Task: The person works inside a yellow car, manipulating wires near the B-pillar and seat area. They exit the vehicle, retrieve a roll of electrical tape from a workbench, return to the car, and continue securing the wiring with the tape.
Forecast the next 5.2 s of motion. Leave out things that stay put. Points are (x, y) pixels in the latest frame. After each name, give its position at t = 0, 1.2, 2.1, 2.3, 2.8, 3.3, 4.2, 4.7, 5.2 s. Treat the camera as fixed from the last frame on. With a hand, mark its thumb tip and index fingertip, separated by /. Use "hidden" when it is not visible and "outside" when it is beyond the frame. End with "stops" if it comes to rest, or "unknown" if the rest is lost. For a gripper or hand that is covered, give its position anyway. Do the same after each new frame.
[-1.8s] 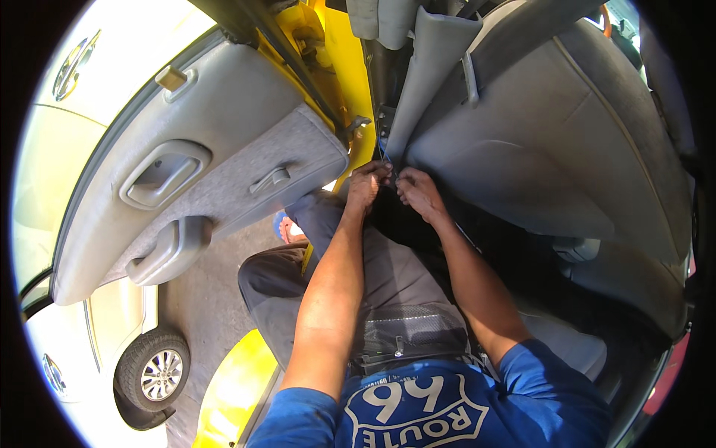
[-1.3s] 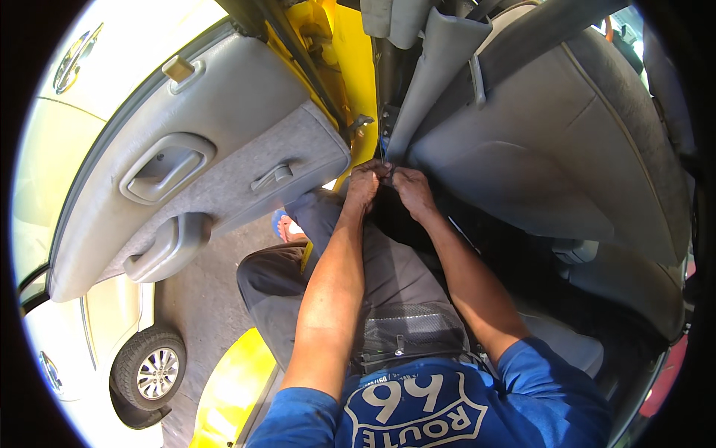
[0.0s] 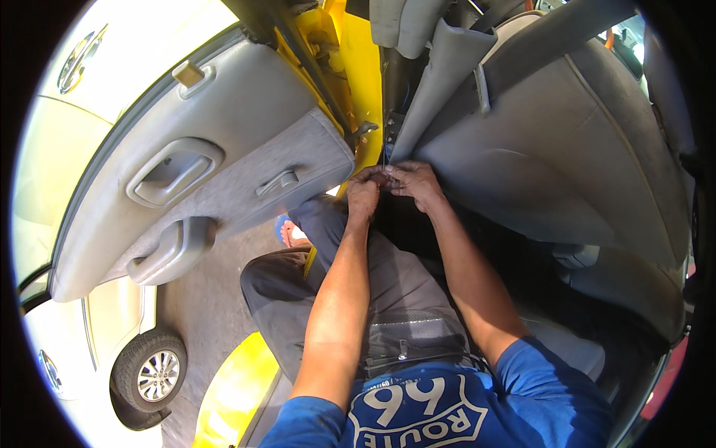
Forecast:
thin blue and black wires: (387, 158) (388, 155) (385, 160) (384, 161) (385, 161) (380, 158) (380, 175) (388, 163) (392, 163)
left hand: (384, 175)/(386, 169) (390, 166)/(394, 167) (384, 177)/(387, 172) (385, 176)/(390, 173) (383, 174)/(388, 174) (377, 164)/(381, 176) (381, 189)/(386, 195) (260, 231)/(254, 226) (288, 249)/(287, 244)
right hand: (387, 168)/(387, 172) (409, 216)/(407, 214) (397, 185)/(397, 182) (395, 182)/(393, 182) (408, 194)/(405, 194) (431, 197)/(426, 197) (380, 164)/(378, 162) (395, 171)/(391, 169) (401, 177)/(397, 173)

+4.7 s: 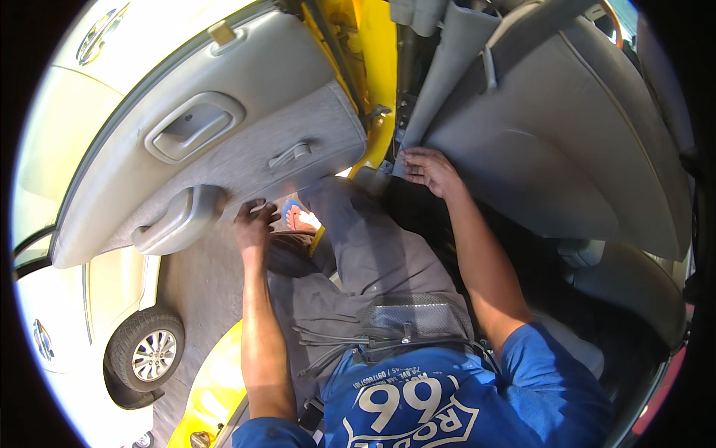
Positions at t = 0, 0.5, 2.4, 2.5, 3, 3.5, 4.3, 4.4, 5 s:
roll of black electrical tape: hidden hidden (358, 172) (358, 171) (367, 161) (377, 161) (374, 159) (374, 156) (374, 162)
left hand: (269, 206)/(263, 201) (295, 227)/(294, 222) (360, 173)/(359, 170) (360, 173)/(360, 170) (371, 167)/(369, 159) (376, 163)/(380, 159) (371, 153)/(378, 155) (373, 152)/(380, 154) (374, 164)/(374, 160)
right hand: (406, 156)/(401, 154) (412, 162)/(407, 157) (397, 174)/(399, 171) (398, 172)/(399, 170) (401, 162)/(402, 158) (401, 173)/(401, 167) stops

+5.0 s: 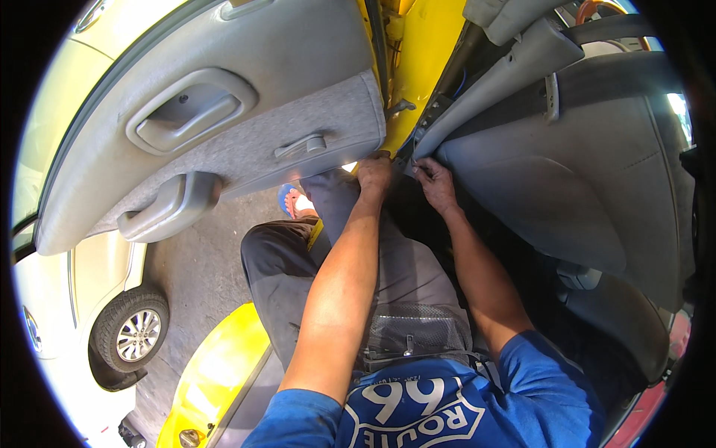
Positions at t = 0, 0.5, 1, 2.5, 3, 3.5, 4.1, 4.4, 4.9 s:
roll of black electrical tape: (383, 156) (379, 154) (382, 157) (413, 161) (410, 158) (412, 161) (408, 150) stops
left hand: (383, 158)/(383, 153) (378, 153)/(381, 151) (384, 154)/(384, 154) (417, 159)/(415, 156) (414, 164)/(415, 159) (413, 165)/(413, 161) (411, 162)/(409, 159) (415, 159)/(415, 156) (415, 158)/(416, 156)
right hand: (414, 169)/(415, 166) (416, 168)/(416, 166) (419, 167)/(418, 165) (425, 164)/(425, 163) stops

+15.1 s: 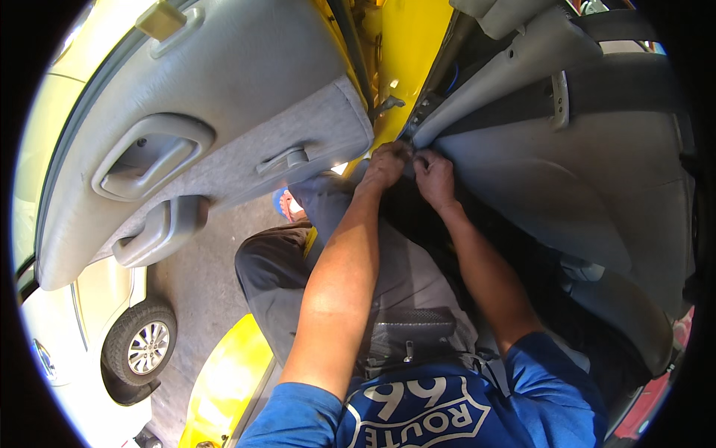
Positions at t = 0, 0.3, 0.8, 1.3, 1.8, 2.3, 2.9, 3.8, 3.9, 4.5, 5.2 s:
thin blue and black wires: (412, 149) (411, 150) (410, 148) (410, 149) (411, 148) (411, 149) (411, 149) (409, 147) (408, 146) (401, 146) (398, 138)
left hand: (408, 154)/(407, 150) (409, 153)/(406, 149) (410, 152)/(406, 148) (409, 153)/(407, 150) (406, 152)/(407, 150) (409, 154)/(408, 150) (410, 153)/(407, 149) (415, 164)/(409, 158) (415, 163)/(409, 157) (403, 170)/(395, 152) (380, 154)/(381, 146)
right hand: (415, 160)/(416, 157) (416, 163)/(414, 159) (417, 163)/(418, 157) (415, 157)/(412, 157) (419, 160)/(421, 156) (417, 163)/(416, 160) (418, 164)/(419, 160) (436, 221)/(433, 222) (436, 222)/(433, 221) (426, 227)/(426, 226) (405, 155)/(398, 140)

